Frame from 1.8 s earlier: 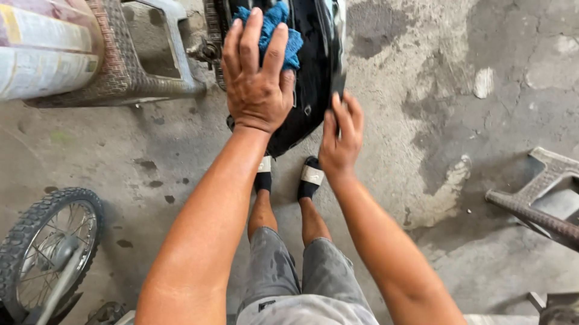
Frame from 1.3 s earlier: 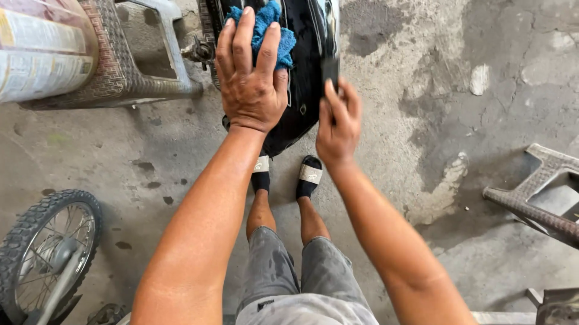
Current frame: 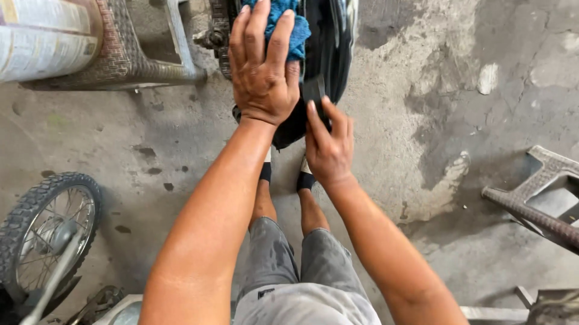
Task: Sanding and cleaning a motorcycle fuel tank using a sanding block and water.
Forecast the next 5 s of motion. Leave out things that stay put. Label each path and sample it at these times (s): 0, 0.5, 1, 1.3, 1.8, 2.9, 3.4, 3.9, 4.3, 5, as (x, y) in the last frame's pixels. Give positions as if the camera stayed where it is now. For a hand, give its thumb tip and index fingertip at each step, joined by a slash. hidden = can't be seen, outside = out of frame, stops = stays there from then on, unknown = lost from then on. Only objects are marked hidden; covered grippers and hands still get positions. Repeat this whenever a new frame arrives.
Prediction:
blue cloth: (279, 27) (280, 29) (279, 28) (283, 29) (283, 28) (292, 29) (340, 16) (322, 105) (307, 113) (152, 181)
black sanding block: (316, 97) (316, 103) (321, 105) (324, 13) (324, 18) (326, 68) (351, 116) (348, 141) (359, 144) (200, 178)
left hand: (293, 56)/(288, 13) (291, 57)/(287, 13) (296, 59)/(290, 17) (297, 58)/(293, 18) (297, 60)/(291, 15) (302, 61)/(298, 19) (318, 17)/outside (309, 106)/(322, 85) (312, 133)/(328, 118) (163, 174)/(155, 142)
right hand: (310, 124)/(311, 104) (312, 124)/(309, 106) (317, 129)/(316, 111) (322, 48)/(316, 14) (318, 51)/(314, 15) (330, 101)/(330, 78) (369, 115)/(359, 94) (365, 138)/(353, 121) (376, 143)/(365, 124) (204, 170)/(184, 149)

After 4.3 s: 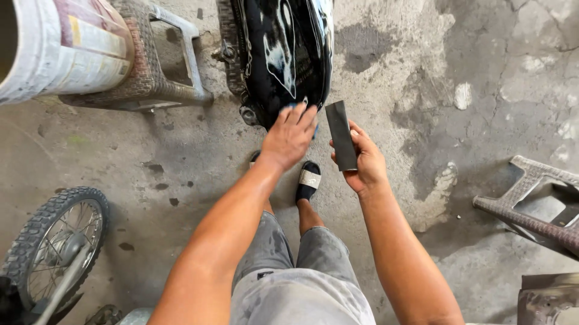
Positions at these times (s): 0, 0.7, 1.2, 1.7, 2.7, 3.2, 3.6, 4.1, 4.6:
blue cloth: (297, 110) (169, 147) (20, 117) outside outside outside outside (192, 55) (263, 61)
black sanding block: (341, 135) (208, 143) (80, 106) (30, 34) (37, 22) outside outside (214, 53) (319, 45)
left hand: (301, 127)/(315, 114) (179, 136)/(174, 114) (11, 113)/(19, 104) outside outside outside outside (198, 68)/(182, 37) (255, 82)/(264, 62)
right hand: (355, 133)/(345, 119) (213, 132)/(197, 120) (74, 95)/(75, 85) (23, 29)/(27, 18) (25, 27)/(33, 31) outside (1, 66)/outside (211, 72)/(218, 51) (315, 64)/(323, 45)

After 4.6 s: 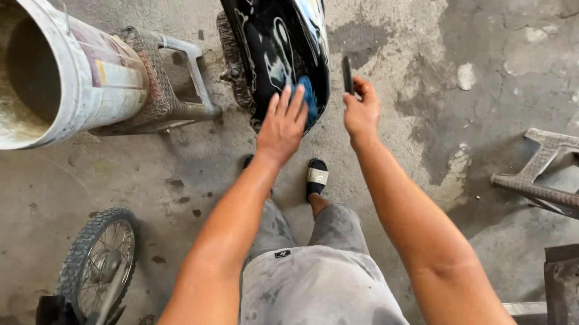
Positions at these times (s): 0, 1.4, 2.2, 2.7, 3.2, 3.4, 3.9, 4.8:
blue cloth: (303, 97) (300, 48) (297, 44) (296, 49) (295, 48) (297, 50) stops
black sanding block: (347, 77) (316, 111) (314, 106) (310, 105) (304, 90) (307, 70) (309, 82) (314, 83)
left hand: (297, 116)/(303, 98) (297, 63)/(302, 32) (294, 61)/(297, 34) (293, 63)/(294, 34) (294, 63)/(293, 34) (293, 63)/(292, 36) stops
right hand: (346, 92)/(351, 76) (314, 122)/(316, 110) (314, 118)/(312, 104) (313, 118)/(308, 102) (312, 104)/(305, 91) (313, 92)/(306, 77) (318, 98)/(310, 85) (321, 97)/(315, 84)

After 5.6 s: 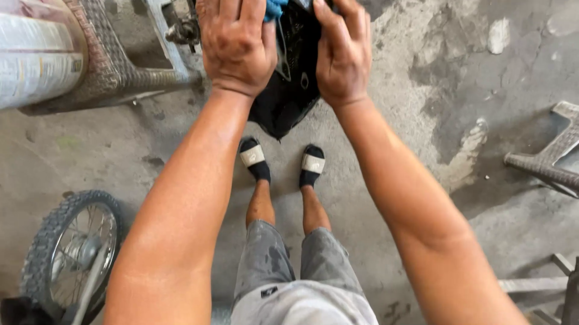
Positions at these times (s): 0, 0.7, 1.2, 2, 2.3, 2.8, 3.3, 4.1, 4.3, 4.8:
black sanding block: (327, 5) (322, 83) (312, 65) (317, 78) (308, 10) (315, 23) (322, 42) (339, 24) (308, 72) (293, 104)
right hand: (329, 50)/(319, 27) (325, 93)/(321, 78) (323, 82)/(316, 65) (323, 97)/(316, 82) (321, 47)/(314, 26) (318, 65)/(311, 44) (326, 71)/(322, 54) (336, 56)/(338, 35) (317, 95)/(316, 76) (299, 121)/(294, 103)

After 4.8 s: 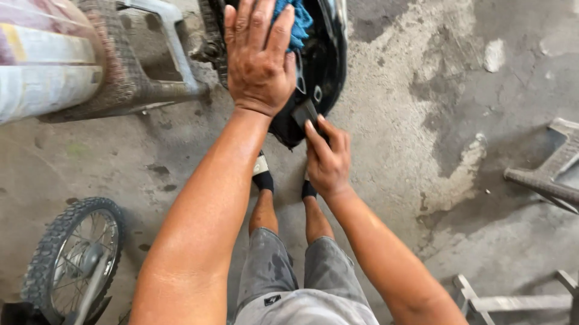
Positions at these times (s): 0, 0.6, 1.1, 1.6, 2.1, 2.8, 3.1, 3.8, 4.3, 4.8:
blue cloth: (293, 23) (290, 32) (287, 33) (287, 33) (281, 28) (277, 32) (281, 26) (273, 26) (280, 27) (283, 31)
black sanding block: (307, 117) (310, 72) (316, 44) (314, 29) (313, 19) (309, 44) outside outside outside outside
left hand: (287, 52)/(291, 12) (292, 56)/(293, 17) (289, 50)/(283, 18) (292, 55)/(283, 30) (275, 49)/(265, 9) (275, 50)/(264, 5) (279, 53)/(270, 4) (279, 57)/(270, 7) stops
right hand: (312, 133)/(309, 116) (316, 104)/(313, 85) (313, 83)/(311, 61) (310, 68)/(307, 43) (311, 58)/(308, 31) (305, 79)/(304, 52) (308, 32)/(296, 4) unknown

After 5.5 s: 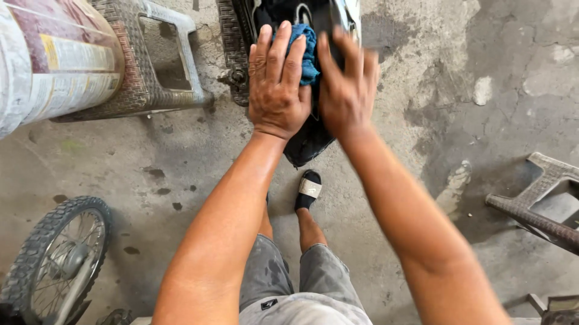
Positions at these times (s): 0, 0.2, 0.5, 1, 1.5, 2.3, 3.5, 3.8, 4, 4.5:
blue cloth: (300, 54) (302, 56) (298, 55) (296, 54) (296, 56) (299, 52) (285, 52) (282, 36) (284, 35) (288, 30)
black sanding block: (328, 31) (336, 86) (320, 14) outside outside (338, 67) (328, 66) (322, 89) outside outside
left hand: (295, 78)/(297, 36) (298, 75)/(296, 32) (297, 77)/(296, 34) (301, 78)/(299, 34) (297, 80)/(297, 37) (305, 82)/(298, 38) (289, 73)/(281, 25) (287, 64)/(283, 15) (293, 59)/(285, 13) (292, 60)/(286, 12)
right hand: (330, 66)/(320, 38) (331, 103)/(327, 80) (325, 56)/(314, 22) (319, 48)/(311, 11) (325, 28)/outside (333, 93)/(332, 69) (317, 94)/(320, 68) (316, 104)/(316, 80) (317, 43)/(310, 7) (321, 36)/(311, 0)

